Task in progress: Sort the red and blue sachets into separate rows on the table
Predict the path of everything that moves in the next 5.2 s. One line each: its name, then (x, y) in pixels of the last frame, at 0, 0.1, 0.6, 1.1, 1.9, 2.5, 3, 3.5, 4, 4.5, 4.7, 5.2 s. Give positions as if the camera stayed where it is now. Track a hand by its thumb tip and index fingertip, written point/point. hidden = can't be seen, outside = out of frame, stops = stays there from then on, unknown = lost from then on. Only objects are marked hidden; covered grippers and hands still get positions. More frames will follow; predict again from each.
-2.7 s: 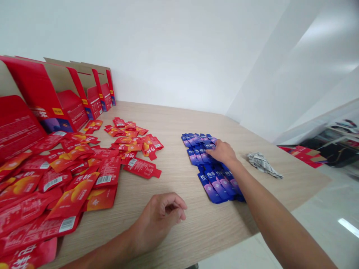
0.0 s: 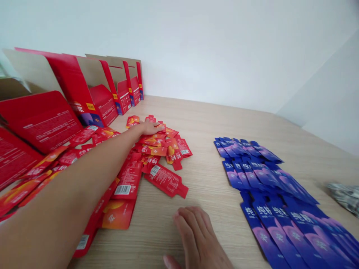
red sachet: (184, 148) (184, 148) (184, 148) (193, 158) (199, 146) (209, 146) (216, 148) (213, 148) stops
red sachet: hidden hidden (175, 145) (175, 145) (175, 145) (175, 145) (175, 145) (182, 145) (193, 150) (194, 146) (197, 145) (199, 146)
bunch of red sachets: (157, 140) (157, 141) (147, 163) (149, 157) stops
right hand: (167, 255)/(169, 219) (170, 249)/(170, 218) (168, 251)/(170, 215) (153, 233)/(164, 193) (155, 235)/(163, 199) (156, 235)/(164, 202) (158, 237)/(165, 203) stops

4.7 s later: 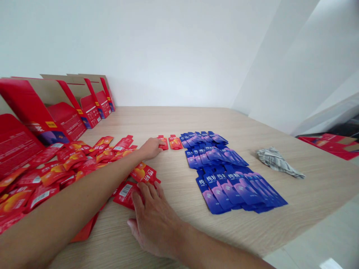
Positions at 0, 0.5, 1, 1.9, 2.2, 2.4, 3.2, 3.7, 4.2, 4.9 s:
red sachet: (123, 143) (123, 143) (133, 144) (149, 146) (153, 145) stops
left hand: (161, 149)/(166, 146) (158, 141)/(157, 137) unknown
right hand: (125, 221)/(132, 195) (127, 221)/(132, 195) (128, 222)/(132, 194) (128, 221)/(131, 196) (127, 221)/(131, 196) (128, 221)/(131, 196) (123, 228)/(125, 207) stops

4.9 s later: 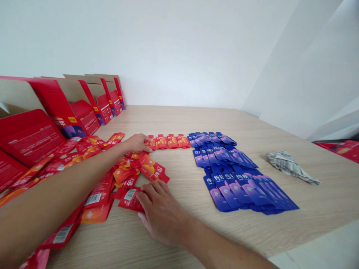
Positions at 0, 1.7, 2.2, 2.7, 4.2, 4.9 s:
red sachet: hidden (123, 133) (133, 142) hidden (137, 142) (137, 142)
red sachet: (132, 199) (132, 199) (132, 199) (132, 199) (133, 201) (167, 185)
right hand: (135, 215)/(137, 198) (137, 215)/(137, 199) (137, 215)/(137, 200) (136, 214)/(137, 199) (141, 212)/(138, 201) (177, 178)/(166, 188)

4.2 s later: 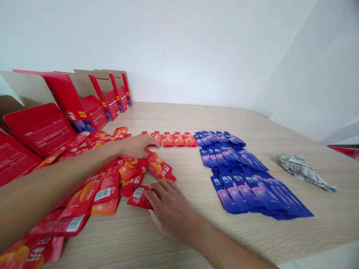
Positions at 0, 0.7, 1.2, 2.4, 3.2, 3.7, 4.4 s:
red sachet: (141, 197) (175, 183) (176, 187) (192, 170) (197, 164) (195, 160) (196, 159)
red sachet: (160, 169) (163, 161) (166, 162) (173, 162) (174, 160) (179, 159) (182, 157)
left hand: (145, 154)/(157, 148) (166, 160)/(160, 156) (162, 176)/(165, 170) (188, 185)/(189, 177) (185, 178)/(183, 174) (186, 173)/(186, 170) (186, 170)/(188, 169)
right hand: (148, 208)/(146, 197) (185, 177)/(174, 186) (170, 214)/(172, 184) (193, 192)/(189, 186) (193, 194)/(192, 177) (187, 191)/(192, 172) (186, 192)/(189, 174)

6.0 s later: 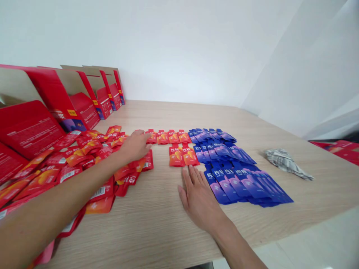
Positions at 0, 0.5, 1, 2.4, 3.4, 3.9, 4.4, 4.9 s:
red sachet: (146, 161) (146, 161) hidden (162, 156) stops
left hand: (151, 144)/(151, 138) (135, 172)/(136, 164) unknown
right hand: (181, 187)/(183, 169) (181, 188)/(184, 170) (182, 189)/(184, 171) (182, 189)/(183, 173) (176, 191)/(185, 169) (174, 190)/(185, 168) (176, 190)/(187, 169) (179, 190)/(185, 170)

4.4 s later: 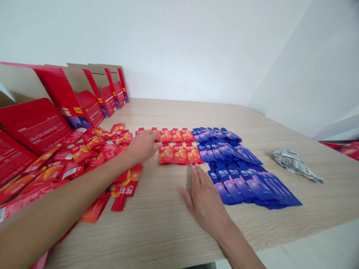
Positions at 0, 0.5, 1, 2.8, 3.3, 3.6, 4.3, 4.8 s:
red sachet: (130, 157) (130, 157) (130, 157) (138, 133) (151, 155) stops
left hand: (161, 145)/(159, 139) (150, 142)/(153, 140) (149, 140)/(152, 139) (147, 125)/(137, 123) (152, 152)/(151, 144) (153, 160)/(153, 154) (151, 157)/(150, 148) (122, 175)/(128, 166)

